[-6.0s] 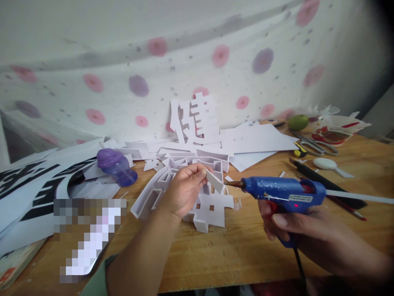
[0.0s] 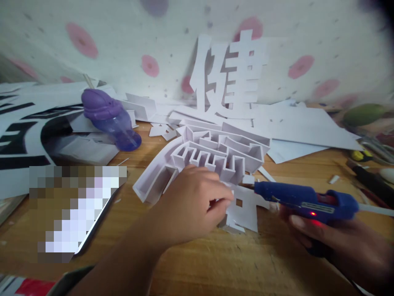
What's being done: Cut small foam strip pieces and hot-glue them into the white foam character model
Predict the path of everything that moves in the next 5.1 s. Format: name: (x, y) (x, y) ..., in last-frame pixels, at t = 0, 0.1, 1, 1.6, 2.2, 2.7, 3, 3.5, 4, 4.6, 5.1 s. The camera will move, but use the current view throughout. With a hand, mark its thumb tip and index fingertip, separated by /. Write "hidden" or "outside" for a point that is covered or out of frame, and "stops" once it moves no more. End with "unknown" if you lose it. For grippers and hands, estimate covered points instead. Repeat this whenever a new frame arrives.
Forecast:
blue hot glue gun: (302, 202) (301, 200) hidden (296, 200) (280, 198) (272, 197) (272, 198) (280, 197) (296, 195) (290, 197) (292, 199)
left hand: (223, 198)/(227, 212) (225, 200)/(227, 213) (223, 195)/(237, 201) (222, 194)/(237, 201) (227, 195)/(237, 197) (222, 196)/(234, 196) (222, 195)/(233, 196) (223, 195)/(233, 195) (224, 195)/(232, 195) (230, 195)/(233, 199) (228, 196)/(234, 198)

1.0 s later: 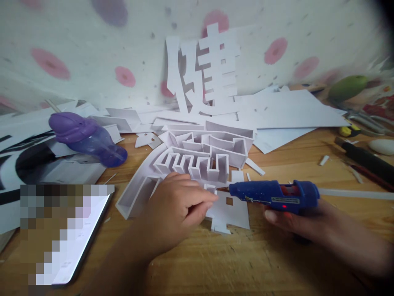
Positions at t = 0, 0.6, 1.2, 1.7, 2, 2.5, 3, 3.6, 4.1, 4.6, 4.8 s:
blue hot glue gun: hidden (277, 193) (264, 193) (258, 193) (258, 194) (264, 192) (276, 189) (272, 192) stops

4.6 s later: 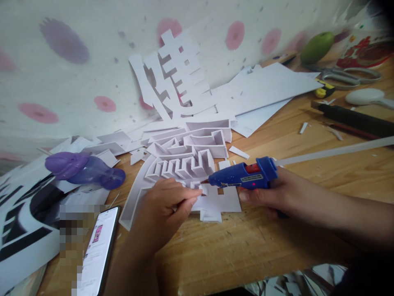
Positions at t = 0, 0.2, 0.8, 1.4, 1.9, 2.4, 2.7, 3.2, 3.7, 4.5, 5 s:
right hand: (240, 196)/(239, 196) (238, 194)/(231, 190) (241, 196)/(237, 194) (239, 196)/(228, 189) (240, 197)/(230, 189) (241, 195)/(229, 187) (241, 197)/(226, 187) (242, 197)/(229, 190) (240, 198)/(226, 190) (240, 196)/(233, 196) (245, 198)/(235, 195)

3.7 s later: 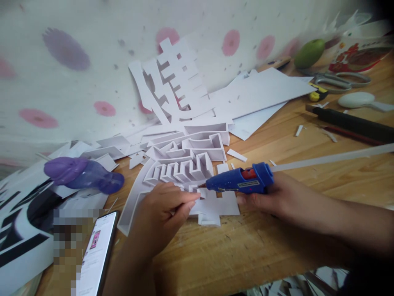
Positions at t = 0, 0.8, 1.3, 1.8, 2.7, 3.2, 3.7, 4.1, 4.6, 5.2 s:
blue hot glue gun: (242, 179) (241, 180) (245, 181) (277, 165) (280, 164) (379, 124) (303, 158) (291, 158) (301, 164) (301, 164)
left hand: (191, 201)/(201, 200) (190, 200)/(201, 197) (190, 201)/(201, 198) (172, 194)/(180, 189) (154, 190)/(166, 187) (150, 183)/(158, 179) (156, 179)/(157, 172) (154, 179)/(155, 173) (149, 181)/(155, 177) (139, 187)/(150, 183)
right hand: (237, 201)/(224, 194) (238, 200)/(231, 199) (242, 201)/(233, 198) (260, 190)/(274, 201) (271, 190)/(265, 183) (325, 162)/(311, 151) (338, 166)/(308, 150) (324, 162)/(304, 147) (245, 127)/(240, 119) (260, 97)/(263, 106)

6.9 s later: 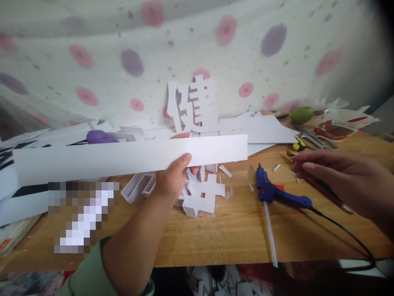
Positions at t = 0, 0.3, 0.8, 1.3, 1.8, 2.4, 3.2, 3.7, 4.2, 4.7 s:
long white foam strip: (132, 158) (147, 165) (150, 161) (143, 165) (120, 174) (133, 180) (133, 187) (129, 176) (140, 156) (185, 167)
black utility knife: (314, 178) (314, 178) (314, 178) (315, 175) (315, 151) (292, 191) (291, 193) (288, 205) (316, 173) (322, 182)
left hand: (189, 156)/(189, 142) (191, 159)/(187, 146) (189, 153)/(183, 139) (187, 154)/(181, 140) (185, 155)/(178, 139) (192, 162)/(187, 141) (193, 167)/(195, 150) (187, 161)/(182, 140) (176, 156)/(176, 133) (195, 169)/(200, 146)
right hand: (299, 167)/(291, 161) (318, 141)/(312, 144) (312, 172)/(310, 173) (311, 167)/(306, 166) (317, 160)/(311, 154) (281, 170)/(272, 187) (275, 169)/(273, 188) (269, 181)/(267, 200) (285, 170)/(274, 167) (292, 185)/(274, 175)

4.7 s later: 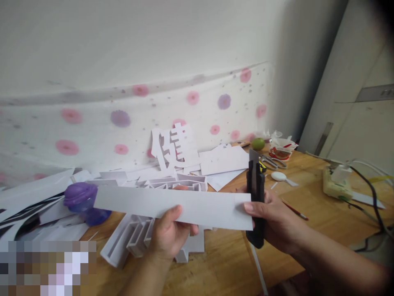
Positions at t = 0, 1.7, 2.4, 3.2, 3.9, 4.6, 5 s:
black utility knife: (256, 200) (323, 186) (283, 239) outside hidden outside outside
small white foam rectangle: hidden (303, 185) (229, 244) outside hidden hidden hidden
left hand: (182, 206)/(185, 185) (181, 163)/(181, 170) (233, 245)/(235, 256) outside unknown
right hand: (242, 206)/(238, 199) (299, 175)/(297, 180) (287, 258)/(257, 228) outside unknown

